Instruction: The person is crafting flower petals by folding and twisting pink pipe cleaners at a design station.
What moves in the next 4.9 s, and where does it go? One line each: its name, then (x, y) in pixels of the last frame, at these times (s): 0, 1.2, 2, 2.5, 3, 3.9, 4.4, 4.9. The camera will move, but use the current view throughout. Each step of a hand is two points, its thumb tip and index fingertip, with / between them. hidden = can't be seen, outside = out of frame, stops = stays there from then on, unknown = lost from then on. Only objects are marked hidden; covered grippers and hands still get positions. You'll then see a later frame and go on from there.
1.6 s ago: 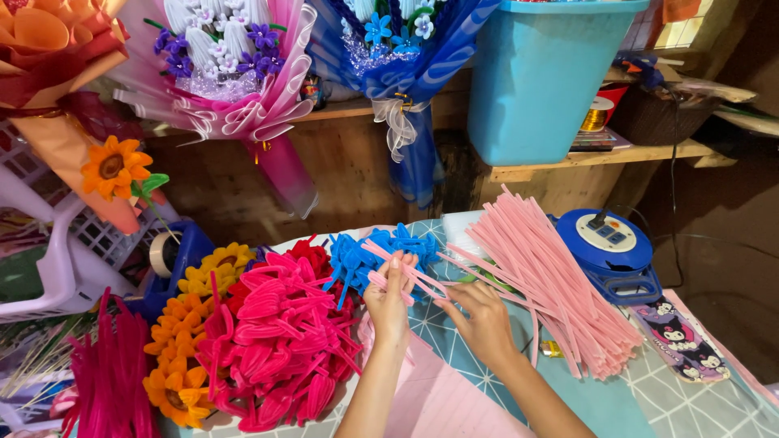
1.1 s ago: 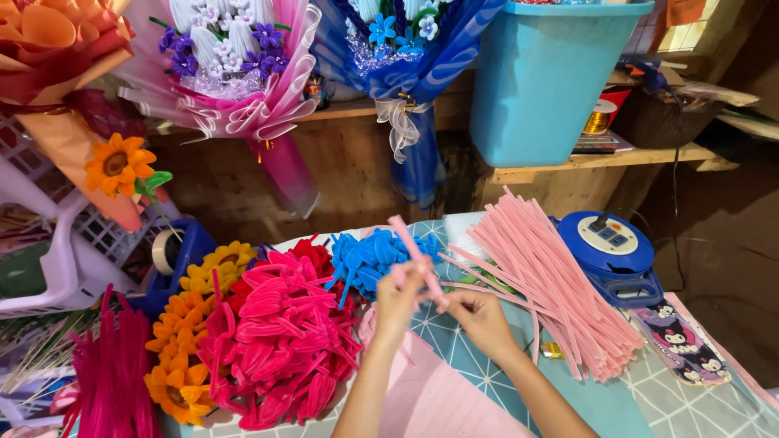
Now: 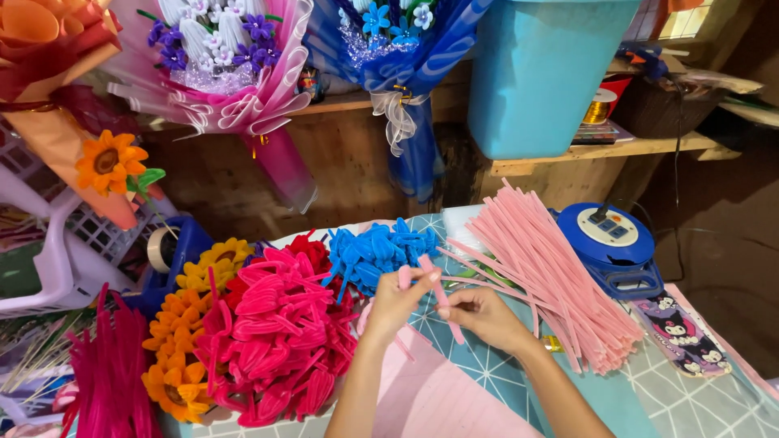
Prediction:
light pink pipe cleaner bunch (petal): (436, 290) (473, 296) (439, 308) (438, 307) (445, 316) (427, 352) (433, 362) (437, 358)
left hand: (438, 274)/(435, 272) (451, 310)/(467, 328) (433, 302)/(449, 299) (436, 303)/(449, 298) (446, 318)/(452, 328) (431, 349)/(427, 368) (431, 359)/(435, 372) (434, 360)/(434, 370)
right hand: (440, 312)/(435, 310) (474, 275)/(463, 281) (452, 328)/(456, 351) (453, 329)/(459, 351) (440, 307)/(438, 304) (434, 359)/(425, 349) (445, 360)/(436, 357) (447, 353)/(438, 352)

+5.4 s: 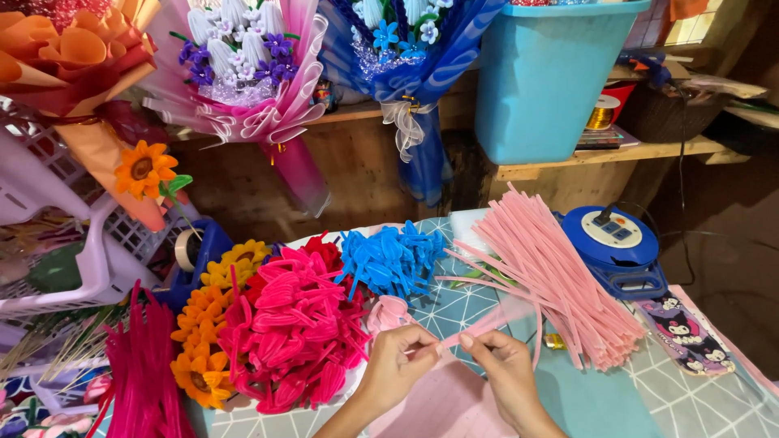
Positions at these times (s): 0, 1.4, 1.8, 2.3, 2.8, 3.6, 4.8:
light pink pipe cleaner bunch (petal): (450, 342) (443, 352) (446, 340) (423, 312) (423, 321) (424, 302) (452, 348)
left hand: (439, 348)/(439, 355) (435, 358)/(440, 363) (441, 350)/(442, 352) (428, 317)/(431, 311) (427, 325)/(426, 318) (426, 302)/(425, 298) (466, 356)/(418, 293)
right hand: (462, 339)/(461, 345) (453, 352)/(441, 348) (445, 337)/(461, 351) (565, 300)/(559, 302) (468, 340)/(468, 351) (452, 356)/(444, 351) (463, 359)/(460, 347)

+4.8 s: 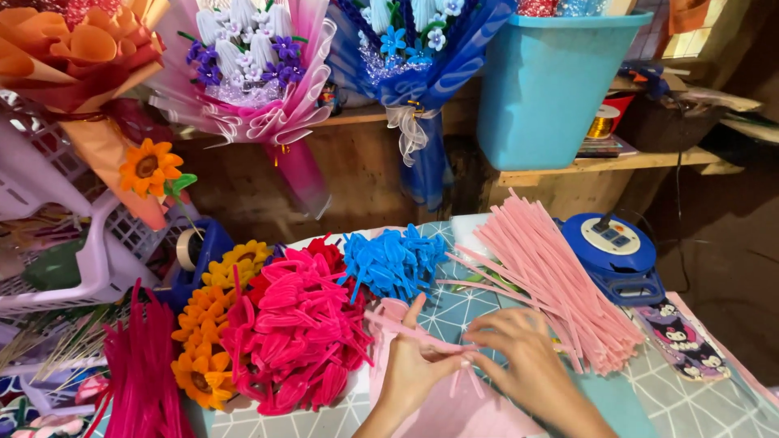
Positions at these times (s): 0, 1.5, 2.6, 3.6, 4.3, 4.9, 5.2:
light pink pipe cleaner bunch (petal): (453, 349) (488, 349) (450, 361) (467, 390) (427, 326) stops
left hand: (467, 357)/(420, 295) (397, 372)/(398, 357) (464, 376)/(472, 395) (488, 422)/outside (454, 320)/(472, 294) (447, 318)/(467, 292) (446, 317)/(456, 286)
right hand: (464, 359)/(462, 348) (485, 346)/(492, 354) (470, 347)/(447, 329) (470, 373)/(449, 367) (470, 332)/(459, 326) (472, 334)/(457, 331) (452, 362)/(455, 325)

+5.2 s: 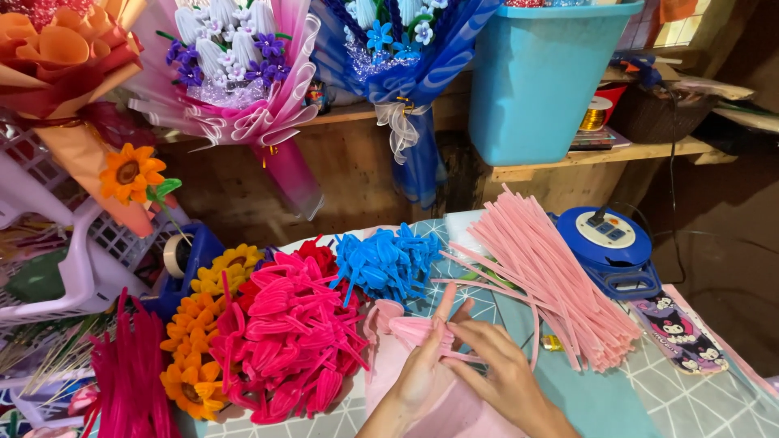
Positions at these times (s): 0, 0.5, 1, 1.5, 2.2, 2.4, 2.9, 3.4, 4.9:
light pink pipe cleaner bunch (petal): (416, 331) (419, 335) (435, 333) (432, 335) (441, 381) (452, 375) (482, 345) (445, 353) (440, 374)
left hand: (440, 319)/(450, 286) (444, 325)/(463, 296) (423, 315)/(425, 278) (410, 312)/(429, 289) (459, 367)/(453, 375) (465, 364)/(455, 374) (448, 366)/(447, 372) (426, 365)/(427, 375) (434, 377)/(435, 385)
right hand: (447, 365)/(449, 327) (452, 352)/(452, 342) (465, 343)/(461, 344) (461, 344)/(462, 341) (469, 357)/(463, 365) (467, 364)/(471, 367) (470, 361)/(474, 367) (459, 371)/(459, 377) (447, 374)/(445, 364)

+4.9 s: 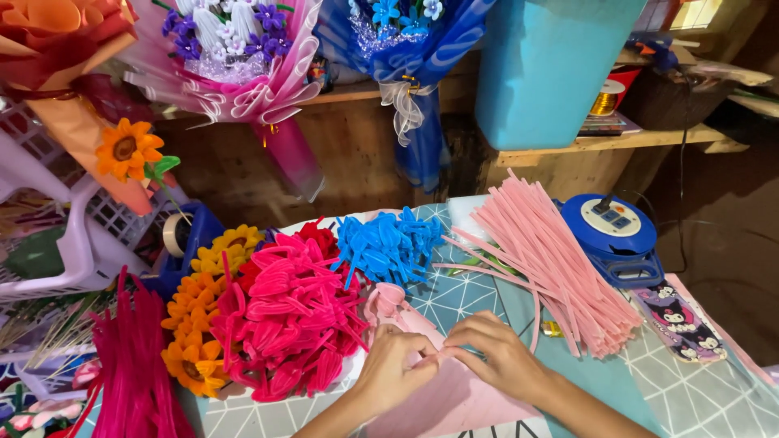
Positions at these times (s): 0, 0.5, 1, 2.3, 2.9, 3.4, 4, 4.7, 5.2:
light pink pipe cleaner bunch (petal): (439, 355) (442, 350) (443, 283) (433, 296) (445, 297) (457, 308) (450, 310) (454, 300) (456, 313)
left hand: (433, 359)/(434, 367) (424, 342)/(430, 351) (443, 291)/(444, 290) (447, 299)/(447, 298) (458, 301)/(455, 311) (470, 304)/(466, 315) (469, 311)/(467, 324) (463, 307)/(464, 320) (468, 313)/(469, 322)
right hand: (447, 356)/(444, 346) (453, 354)/(446, 356) (444, 313)/(442, 311) (442, 324)/(435, 326) (450, 325)/(445, 328) (460, 335)/(456, 329) (460, 338)/(455, 335) stops

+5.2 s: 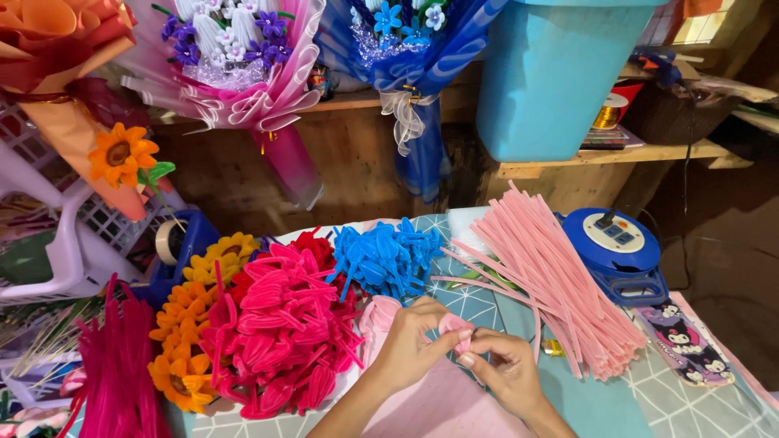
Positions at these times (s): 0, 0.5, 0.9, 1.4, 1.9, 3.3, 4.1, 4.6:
light pink pipe cleaner bunch (petal): (456, 331) (451, 322) (451, 324) (454, 325) (451, 326) (448, 308) (409, 310) (385, 311)
left hand: (469, 331)/(470, 340) (437, 296)/(459, 288) (440, 301)/(457, 296) (441, 307)/(446, 293) (438, 301)/(451, 300) (375, 279)/(395, 270) (423, 246)/(436, 241) (449, 270)/(460, 265)
right hand: (462, 354)/(458, 357) (459, 349)/(456, 362) (456, 349)/(454, 358) (465, 337)/(467, 337) (455, 344)/(462, 341) (443, 335)/(447, 341) (519, 274)/(529, 265) (524, 267)/(529, 264)

